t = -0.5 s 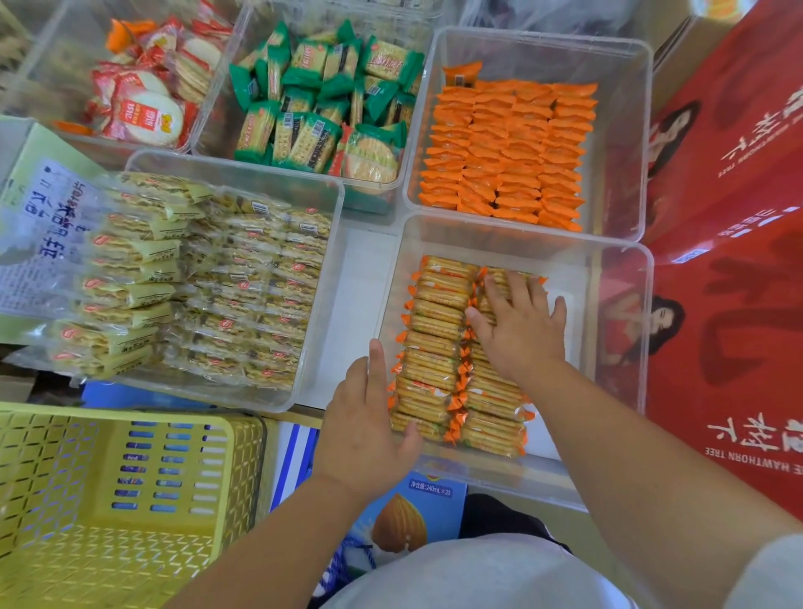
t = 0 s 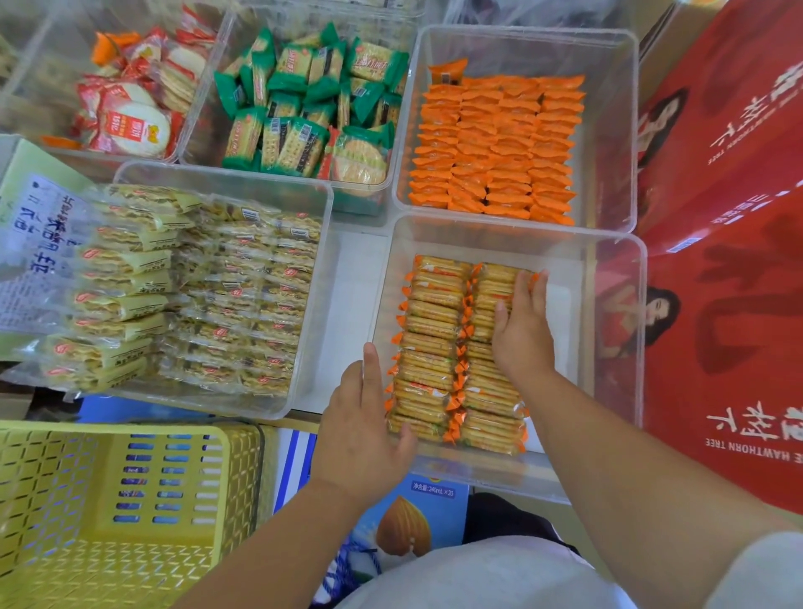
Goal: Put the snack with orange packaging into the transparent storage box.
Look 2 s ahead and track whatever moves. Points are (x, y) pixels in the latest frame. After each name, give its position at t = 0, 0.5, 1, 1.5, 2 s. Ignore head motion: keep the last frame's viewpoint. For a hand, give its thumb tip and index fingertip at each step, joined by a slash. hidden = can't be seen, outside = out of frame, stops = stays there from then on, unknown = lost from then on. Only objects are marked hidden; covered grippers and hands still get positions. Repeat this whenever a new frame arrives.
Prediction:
right hand: (501, 300)/(524, 274) (476, 308)/(488, 274) (454, 374)/(466, 319) (463, 375)/(494, 314) (495, 354)/(532, 343)

